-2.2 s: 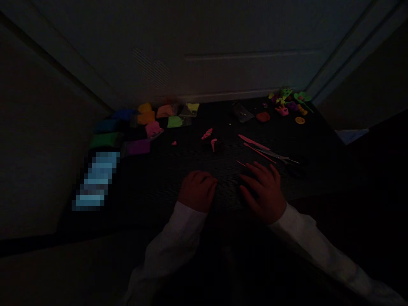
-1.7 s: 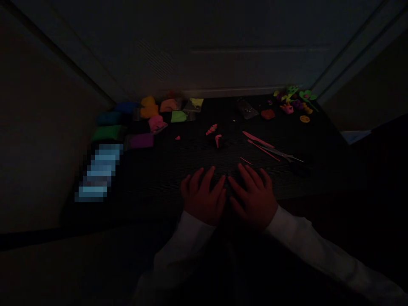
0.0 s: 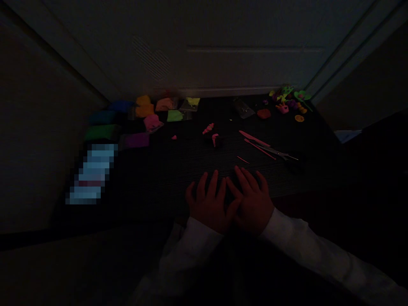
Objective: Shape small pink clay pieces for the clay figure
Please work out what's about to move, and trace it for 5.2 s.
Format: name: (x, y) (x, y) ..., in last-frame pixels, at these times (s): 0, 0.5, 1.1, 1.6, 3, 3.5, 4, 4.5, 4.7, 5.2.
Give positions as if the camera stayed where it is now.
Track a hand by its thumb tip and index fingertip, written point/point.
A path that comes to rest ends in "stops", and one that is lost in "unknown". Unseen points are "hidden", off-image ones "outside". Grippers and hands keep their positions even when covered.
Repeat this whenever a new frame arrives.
left hand: (236, 197)/(227, 180) (238, 196)/(227, 178) (225, 199)/(214, 178) (233, 201)/(221, 180) (231, 201)/(218, 180) (232, 199)/(218, 179) (233, 200)/(219, 178) (229, 198)/(214, 177) (234, 200)/(220, 178) (236, 199)/(222, 179)
right hand: (227, 203)/(226, 178) (227, 201)/(227, 176) (229, 203)/(232, 174) (221, 204)/(221, 180) (219, 205)/(218, 180) (220, 202)/(218, 179) (221, 201)/(219, 178) (223, 202)/(225, 174) (222, 204)/(223, 177) (222, 202)/(223, 177)

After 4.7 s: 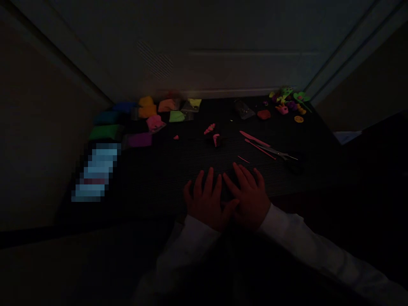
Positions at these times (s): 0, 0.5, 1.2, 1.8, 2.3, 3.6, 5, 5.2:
left hand: (235, 198)/(221, 177) (237, 198)/(223, 178) (232, 199)/(219, 180) (232, 196)/(218, 178) (231, 198)/(218, 178) (230, 197)/(217, 178) (228, 200)/(215, 179) (212, 194)/(209, 180)

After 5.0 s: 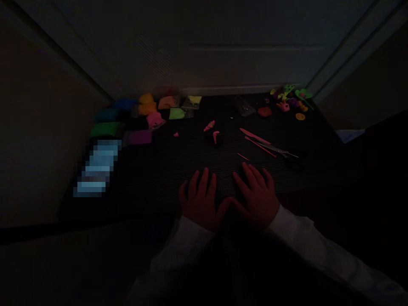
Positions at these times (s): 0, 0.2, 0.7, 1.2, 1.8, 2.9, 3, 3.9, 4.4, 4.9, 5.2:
left hand: (228, 197)/(215, 177) (212, 191)/(209, 177) (208, 179)/(211, 176) (210, 179)/(213, 177) (211, 178)/(214, 178) (214, 179)/(215, 174) (214, 179)/(216, 174) (210, 179)/(213, 173) (220, 189)/(219, 177) stops
right hand: (231, 198)/(234, 174) (233, 193)/(234, 171) (225, 182)/(222, 179) (224, 178)/(223, 177) (223, 179)/(223, 178) (224, 178)/(222, 174) (226, 178)/(224, 175) (234, 174)/(231, 169) stops

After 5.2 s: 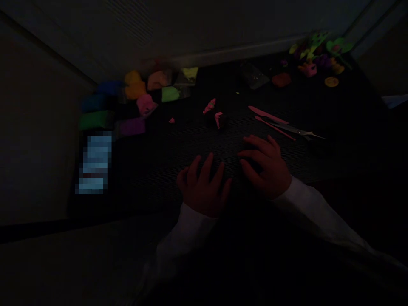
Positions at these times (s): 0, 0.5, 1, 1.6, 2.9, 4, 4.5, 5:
left hand: (228, 182)/(223, 166) (229, 182)/(223, 164) (228, 183)/(221, 164) (229, 186)/(222, 165) (206, 161)/(206, 154) stops
right hand: (244, 163)/(239, 157) (243, 162)/(239, 156) (244, 162)/(239, 155) (244, 162)/(239, 156) (238, 172)/(226, 153) (231, 184)/(220, 156) (231, 182)/(220, 156) unknown

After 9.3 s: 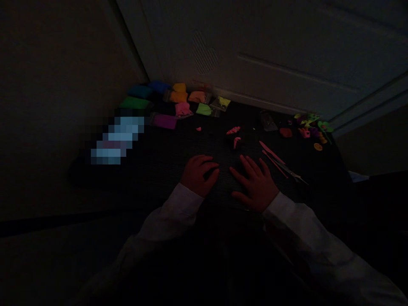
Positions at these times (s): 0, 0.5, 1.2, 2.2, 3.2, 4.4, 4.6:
thin pink clay strand: hidden hidden (256, 168) (234, 172) stops
left hand: (217, 171)/(218, 166) (217, 171)/(218, 166) (227, 172)/(229, 167) (226, 169)/(228, 167) (228, 173)/(230, 167) (230, 173)/(232, 171) (230, 173)/(231, 170)
right hand: (231, 197)/(229, 171) (237, 189)/(238, 163) (260, 177)/(262, 171) (239, 175)/(237, 173) (248, 180)/(246, 174) (240, 179)/(238, 176) (244, 179)/(242, 175)

